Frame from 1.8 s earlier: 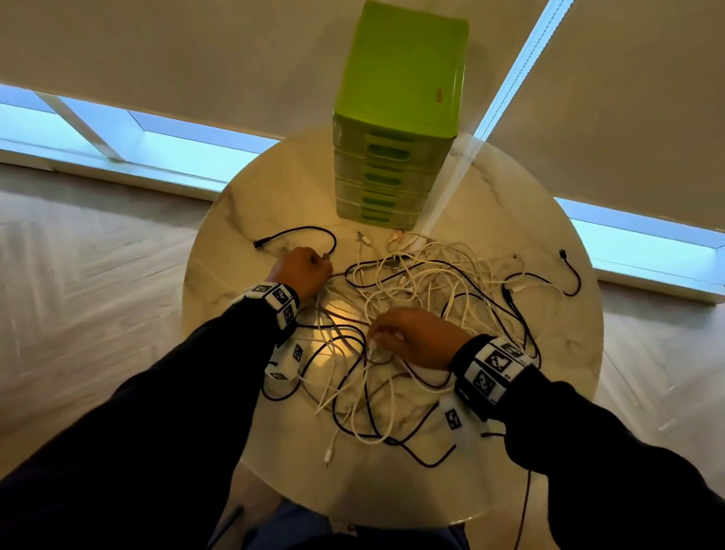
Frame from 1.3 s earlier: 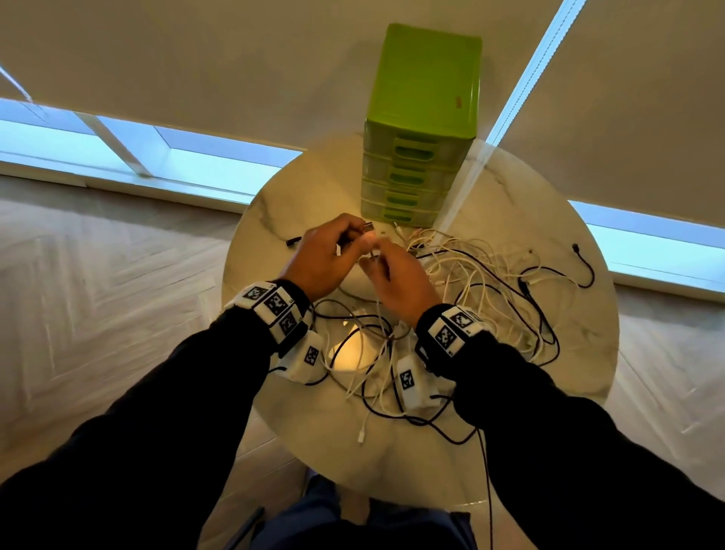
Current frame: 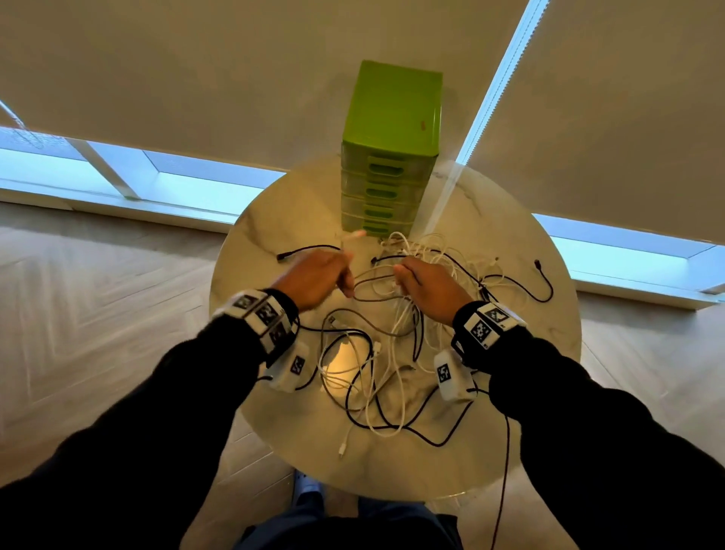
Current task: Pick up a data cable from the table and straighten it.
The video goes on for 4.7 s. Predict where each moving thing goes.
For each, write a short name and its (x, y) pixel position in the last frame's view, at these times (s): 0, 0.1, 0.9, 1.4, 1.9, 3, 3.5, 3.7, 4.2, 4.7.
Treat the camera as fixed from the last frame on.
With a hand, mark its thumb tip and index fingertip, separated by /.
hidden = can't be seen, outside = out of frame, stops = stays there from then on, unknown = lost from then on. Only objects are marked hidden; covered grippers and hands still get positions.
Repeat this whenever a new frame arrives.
thin data cable with pink plug: (365, 277) (369, 277) (355, 259) (385, 265) (379, 265) (348, 249) (360, 270) (331, 248) (392, 257) (359, 255)
left hand: (351, 250)/(353, 286) (355, 261)/(366, 289) (322, 186)/(337, 220) (391, 251)/(391, 283) (364, 240)/(358, 263) (323, 189)/(326, 204) (354, 213)/(368, 206) (290, 184)/(309, 188) (397, 239)/(394, 275) (321, 203)/(335, 208)
right hand: (397, 267)/(399, 282) (392, 269)/(394, 284) (405, 273)/(410, 290) (390, 271)/(382, 277) (399, 282)/(393, 281) (419, 274)/(423, 276) (371, 297)/(371, 300) (392, 281)/(399, 294) (396, 268)/(390, 279) (413, 279)/(414, 290)

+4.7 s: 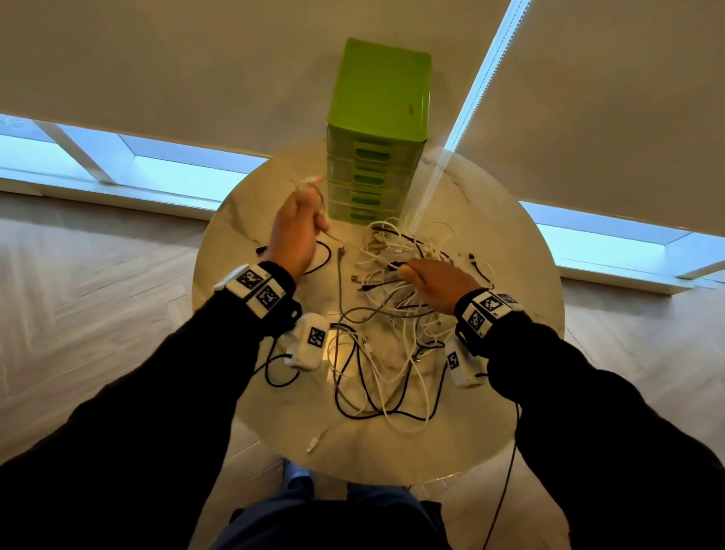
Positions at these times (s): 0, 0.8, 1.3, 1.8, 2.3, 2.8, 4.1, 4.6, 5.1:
thin data cable with pink plug: (346, 244) (394, 236) (509, 277) (564, 387) (575, 371) (579, 363) (444, 336) (382, 334) (366, 348)
tangle of black and white cables: (402, 295) (396, 317) (435, 305) (435, 305) (435, 305) (435, 305) (435, 305) (432, 302) (424, 292)
left hand: (306, 191)/(321, 196) (400, 221)/(415, 218) (484, 215)/(490, 247) (569, 324)/(585, 353) (624, 342)/(621, 356) (650, 305)/(640, 320) (447, 239)/(449, 240) (383, 242)/(381, 245) (361, 264)/(360, 268)
right hand: (401, 268)/(401, 279) (386, 255)/(379, 253) (545, 314)/(523, 316) (567, 416)/(557, 425) (544, 372)/(537, 356) (585, 385)/(592, 354) (496, 277)/(491, 278) (493, 288)/(468, 281) (419, 309)/(413, 315)

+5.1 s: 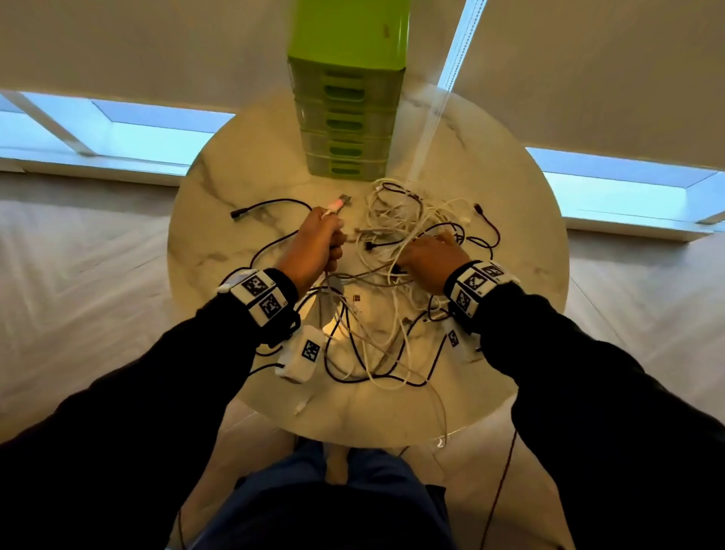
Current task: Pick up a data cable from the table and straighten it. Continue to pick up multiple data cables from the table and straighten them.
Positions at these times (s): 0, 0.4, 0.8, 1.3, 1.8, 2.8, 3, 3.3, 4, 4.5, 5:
thin data cable with pink plug: (346, 312) (329, 318) (327, 339) (330, 358) (337, 351) (325, 313) (320, 298) (309, 318) (326, 301) (319, 281) (334, 275)
white USB data cable: (385, 346) (385, 346) (358, 341) (366, 297) (346, 297) (341, 311) (347, 288) (358, 242) (362, 224) (362, 212) (365, 255)
tangle of black and white cables: (410, 249) (407, 251) (407, 251) (407, 251) (407, 251) (407, 251) (407, 251) (407, 251) (407, 251) (387, 246) (407, 245)
left hand: (336, 221)/(333, 225) (329, 234)/(325, 238) (328, 241)/(327, 247) (323, 233)/(336, 241) (332, 240)/(347, 244) (311, 177)/(323, 200) (295, 142)/(302, 163) (347, 216)/(347, 262) (330, 168)/(348, 156) (329, 172)/(334, 176) (371, 196)/(365, 175)
right hand: (406, 268)/(401, 275) (358, 319)/(368, 320) (368, 363)/(378, 340) (391, 279)/(384, 289) (362, 290)/(363, 292) (372, 304)/(373, 328) (394, 293)/(396, 312) (385, 228)/(383, 254) (378, 243)/(376, 268) (405, 203)/(410, 234) (371, 258)/(378, 282)

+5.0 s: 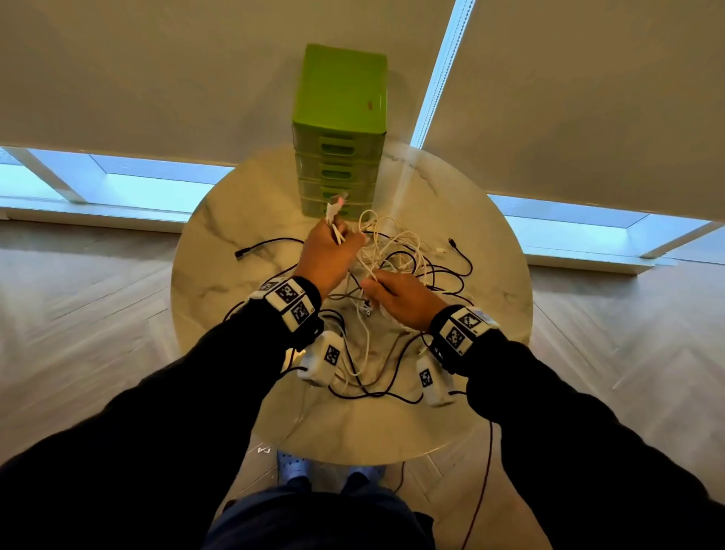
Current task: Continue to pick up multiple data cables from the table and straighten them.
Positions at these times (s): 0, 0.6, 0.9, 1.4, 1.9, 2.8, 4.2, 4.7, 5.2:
thin data cable with pink plug: (334, 295) (336, 299) (336, 299) (293, 290) (358, 311) (464, 367) (479, 383) (474, 392) (496, 406)
white USB data cable: (367, 266) (385, 221) (377, 243) (349, 243) (394, 278) (548, 276) (575, 324) (475, 340) (513, 388)
tangle of black and white cables: (394, 270) (381, 282) (394, 283) stops
left hand: (364, 228)/(359, 212) (368, 213)/(370, 227) (384, 216)/(377, 229) (286, 150)/(307, 182) (413, 208)/(414, 219) (473, 232)/(482, 253) (530, 279)/(532, 297) (516, 283)/(522, 302) (547, 282)/(527, 321)
right hand: (364, 281)/(371, 301) (386, 239)/(388, 263) (370, 259)/(375, 275) (390, 292)/(394, 314) (392, 295)/(399, 262) (568, 309)/(564, 304) (585, 337)/(579, 333) (468, 341)/(463, 331) (532, 440)/(528, 404)

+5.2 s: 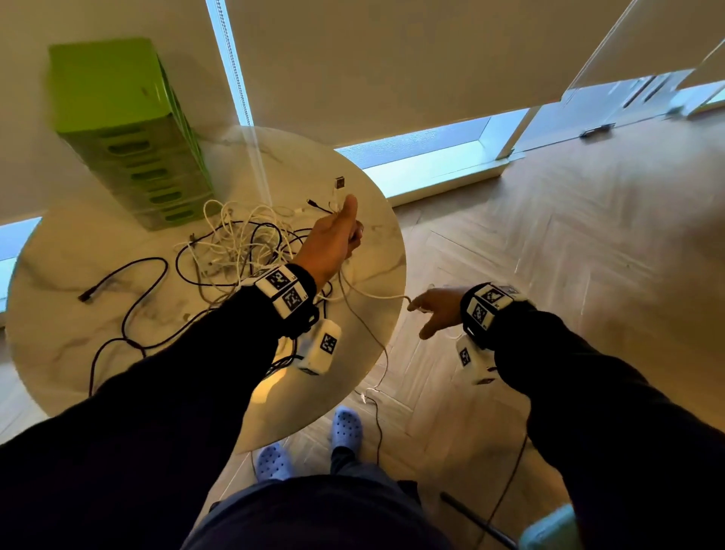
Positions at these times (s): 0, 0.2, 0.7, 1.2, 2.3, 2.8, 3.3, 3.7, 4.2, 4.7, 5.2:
thin data cable with pink plug: (357, 315) (370, 301) (381, 242) (296, 274) (264, 260) (240, 285) (168, 339) (158, 344) (155, 350) (176, 336) (177, 317)
white USB data cable: (379, 297) (377, 298) (383, 243) (299, 276) (266, 262) (242, 285) (174, 336) (164, 343) (163, 346) (182, 336) (182, 317)
gray braided data cable: hidden hidden hidden hidden (195, 266) (195, 266) (195, 266) (199, 281) (138, 273) (148, 276) (179, 268)
left hand: (351, 193)/(351, 233) (380, 198)/(372, 240) (331, 183)/(332, 208) (278, 185)/(291, 208) (231, 201)/(252, 219) (199, 222)/(189, 229) (116, 265)/(102, 273) (136, 275)/(126, 283) (105, 285)/(121, 283) (111, 255)/(133, 261) (46, 224)/(76, 232)
right hand: (419, 334)/(412, 308) (367, 313)/(371, 254) (395, 249)/(415, 250) (316, 291)/(307, 284) (272, 255)/(278, 279) (265, 298)/(277, 307) (176, 299)/(176, 288) (194, 303)/(209, 291) (143, 276)/(150, 284) (143, 282)/(147, 289) (225, 285)/(239, 299)

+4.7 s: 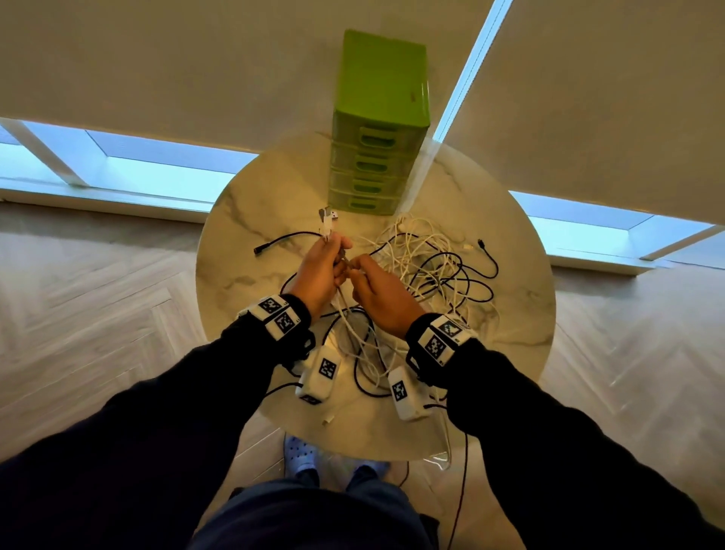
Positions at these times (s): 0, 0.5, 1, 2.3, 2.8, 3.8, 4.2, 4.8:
thin data cable with pink plug: (351, 329) (372, 318) (401, 350) (409, 331) (374, 296) (497, 357) (515, 391) (527, 380)
white USB data cable: (357, 331) (376, 320) (407, 354) (415, 336) (379, 300) (508, 357) (516, 398) (531, 384)
gray braided data cable: (348, 262) (381, 270) (405, 240) (405, 243) (378, 226) (541, 339) (578, 350) (523, 360)
left hand: (333, 233)/(348, 247) (317, 194)/(336, 211) (403, 236)/(408, 270) (407, 212)/(415, 244) (290, 133)/(303, 155) (570, 269)/(579, 271) (579, 282)/(572, 310) (578, 270)/(569, 302)
right hand: (351, 270)/(347, 276) (412, 303)/(412, 319) (416, 240)/(414, 261) (408, 255)/(399, 261) (439, 275)/(445, 290) (539, 356)/(554, 312) (573, 349)/(554, 383) (522, 351)/(513, 327)

